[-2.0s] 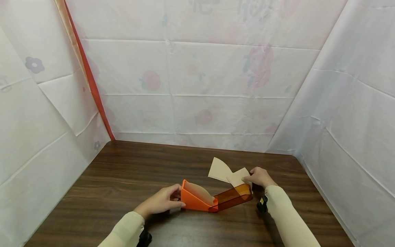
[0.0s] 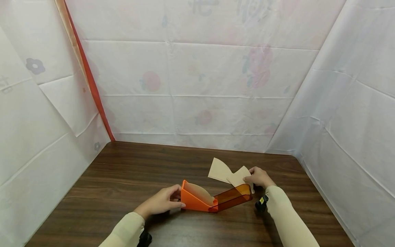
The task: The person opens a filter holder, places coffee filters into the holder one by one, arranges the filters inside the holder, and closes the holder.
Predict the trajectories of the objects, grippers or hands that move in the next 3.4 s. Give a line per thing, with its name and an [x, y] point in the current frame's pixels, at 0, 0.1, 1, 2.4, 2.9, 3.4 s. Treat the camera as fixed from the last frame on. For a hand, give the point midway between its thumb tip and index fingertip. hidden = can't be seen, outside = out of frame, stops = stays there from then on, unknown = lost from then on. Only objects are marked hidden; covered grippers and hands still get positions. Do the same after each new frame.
brown paper coffee filter: [240, 178] [240, 178] [242, 177] [243, 174] [243, 172] [242, 170]
right hand: [242, 177] [242, 177] [245, 173] [246, 167] [245, 164] [244, 161]

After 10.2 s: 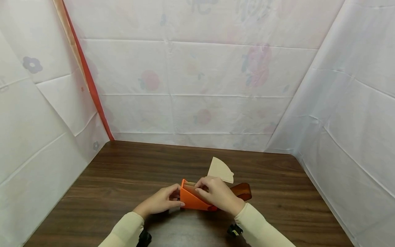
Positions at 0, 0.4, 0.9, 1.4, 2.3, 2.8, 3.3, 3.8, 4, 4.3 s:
right hand: [189, 191] [189, 191] [188, 190] [189, 189] [192, 184] [199, 178] [205, 174] [213, 167] [216, 165] [218, 164]

